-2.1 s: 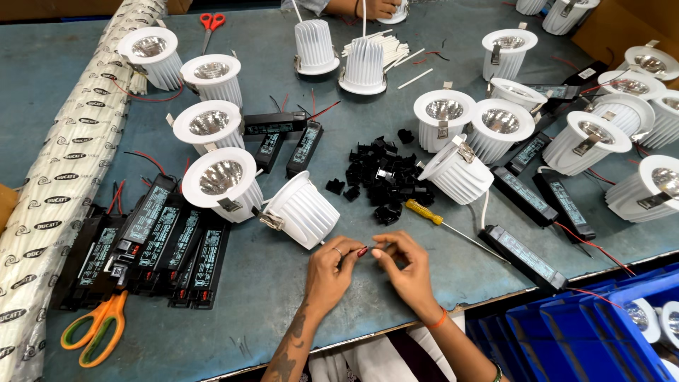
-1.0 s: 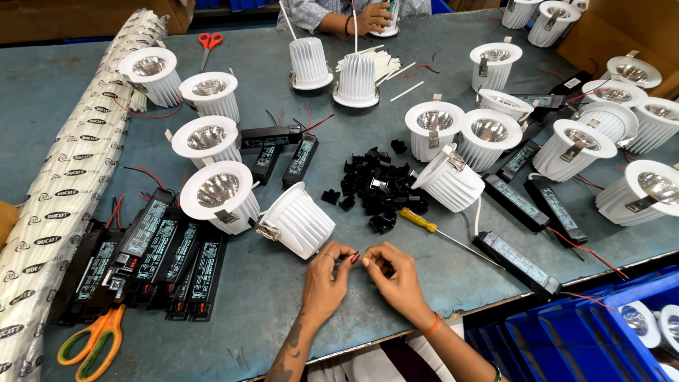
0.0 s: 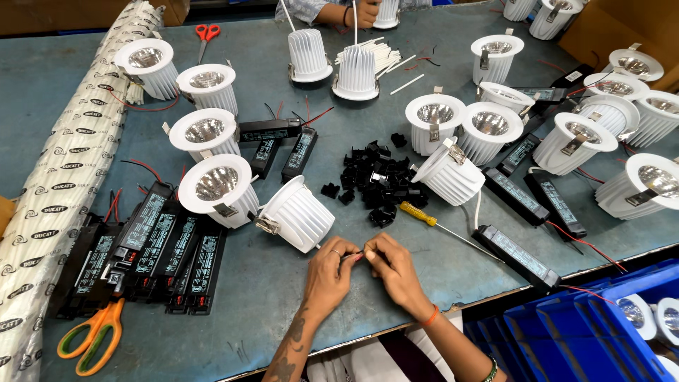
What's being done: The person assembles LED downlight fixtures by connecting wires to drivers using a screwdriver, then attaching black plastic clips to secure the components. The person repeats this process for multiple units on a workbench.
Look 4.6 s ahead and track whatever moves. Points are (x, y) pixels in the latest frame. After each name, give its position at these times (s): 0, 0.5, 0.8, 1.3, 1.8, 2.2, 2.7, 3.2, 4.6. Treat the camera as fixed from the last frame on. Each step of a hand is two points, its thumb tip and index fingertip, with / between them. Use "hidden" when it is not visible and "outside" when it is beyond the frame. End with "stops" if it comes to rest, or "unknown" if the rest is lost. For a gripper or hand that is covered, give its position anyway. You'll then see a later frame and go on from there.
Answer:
white ribbed downlight with cable: (296, 215) (296, 215) (296, 214) (295, 214) (294, 215) (295, 215) (299, 212) (297, 215) (307, 202)
left hand: (354, 255)/(353, 252) (352, 251)/(352, 249) (352, 249)/(353, 247) (355, 255)/(353, 252) (354, 253)/(352, 251) (354, 253)/(353, 250) (359, 252)/(351, 250) (358, 254)/(358, 248) (350, 248)/(343, 227)
right hand: (368, 252)/(368, 256) (372, 253)/(374, 246) (370, 253)/(368, 247) (367, 255)/(369, 258) (373, 255)/(374, 250) (365, 256)/(365, 252) (371, 256)/(369, 250) (371, 253)/(372, 250) (164, 251)/(126, 248)

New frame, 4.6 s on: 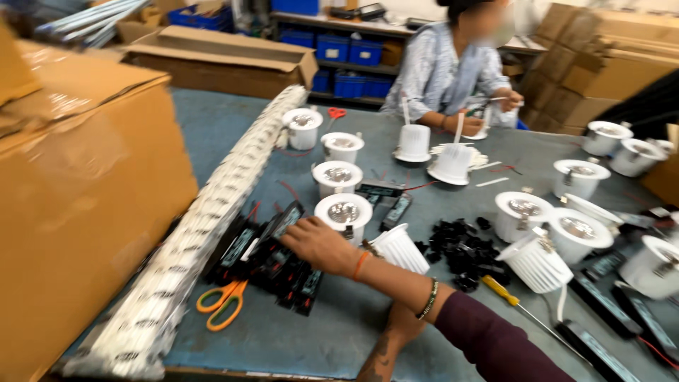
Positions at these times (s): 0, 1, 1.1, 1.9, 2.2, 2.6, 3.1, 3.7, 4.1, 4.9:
black LED driver: (278, 242) (473, 332) (476, 329) (487, 331) (487, 331) (487, 331) (487, 331) (480, 330) (488, 319) (492, 325)
yellow-handled screwdriver: (520, 306) (520, 306) (520, 306) (520, 306) (520, 306) (522, 309) (538, 294) (500, 349) (502, 343) (470, 331)
left hand: (433, 302)/(429, 282) (439, 297)/(440, 296) (440, 299)/(439, 298) (442, 302)/(440, 300) (443, 302)/(442, 299) (441, 300)/(443, 298) (442, 300)/(440, 298) (438, 304)/(437, 302) stops
right hand: (305, 251)/(285, 240) (481, 349)/(471, 317) (474, 332)/(475, 301) (464, 304)/(464, 303) (461, 306)/(463, 304) (517, 299)/(521, 291) (534, 288)/(536, 271) (470, 336)/(477, 316) (472, 320)/(478, 303) (458, 316)/(452, 304)

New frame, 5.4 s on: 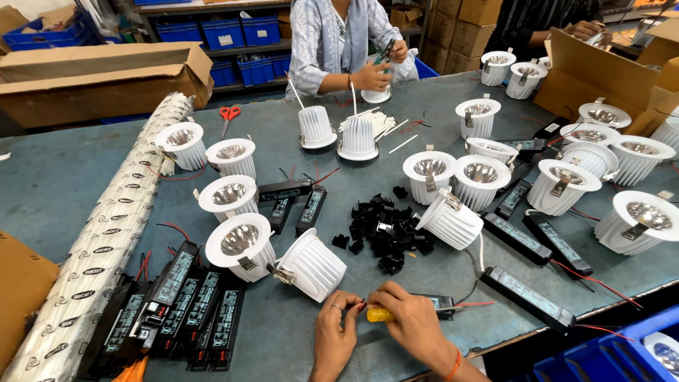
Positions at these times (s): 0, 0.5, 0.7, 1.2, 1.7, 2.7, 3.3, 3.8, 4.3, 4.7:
yellow-handled screwdriver: (404, 315) (428, 319) (427, 319) (468, 296) (463, 290) (414, 271) (402, 280) (399, 280) (393, 287) (425, 292)
right hand: (386, 312)/(373, 299) (392, 323)/(389, 296) (396, 315)/(392, 285) (473, 302)/(440, 272) (484, 283)/(464, 294) (437, 251)/(430, 285) (407, 276)/(432, 296) (402, 272)/(428, 289) (392, 280)/(417, 297) (397, 297)/(408, 293)

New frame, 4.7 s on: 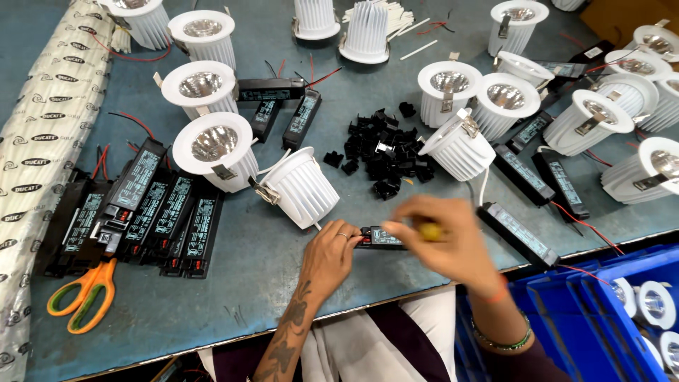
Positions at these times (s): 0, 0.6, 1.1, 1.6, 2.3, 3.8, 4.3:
yellow-handled screwdriver: (429, 231) (416, 243) (420, 249) (423, 245) (427, 244) (429, 224) (421, 208)
right hand: (395, 232)/(408, 229) (374, 233)/(372, 230) (369, 247)/(367, 229) (375, 243)/(369, 227) (375, 243)/(375, 221) (398, 219)/(400, 213) (454, 160)/(429, 204)

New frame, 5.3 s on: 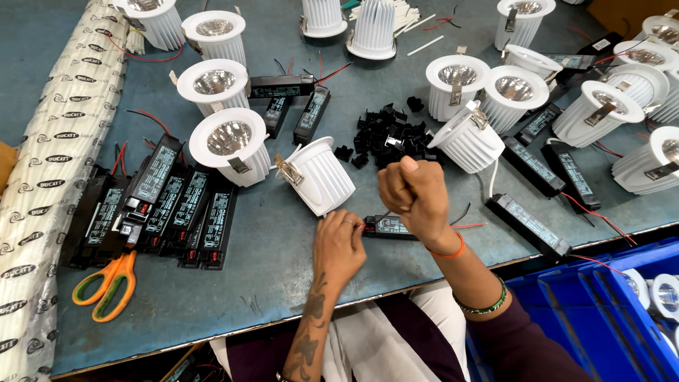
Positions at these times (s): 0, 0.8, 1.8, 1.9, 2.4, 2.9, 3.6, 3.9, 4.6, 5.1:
yellow-handled screwdriver: (403, 196) (415, 169) (402, 214) stops
black plastic clip: hidden hidden (398, 180) (395, 182) (370, 226) (368, 225) (367, 227) (376, 230) stops
left hand: (360, 227)/(358, 227) (360, 230)/(359, 229) (360, 229)/(360, 224) (362, 229)/(361, 214) (367, 234)/(374, 213) (374, 236)/(370, 202) (373, 238)/(365, 211) (383, 242)/(383, 215) stops
right hand: (412, 158)/(414, 202) (391, 175)/(400, 172) (392, 192)/(387, 171) (390, 195)/(384, 174) (374, 229)/(363, 188) (372, 215)/(367, 193) (393, 247)/(402, 217) (400, 245)/(408, 217) stops

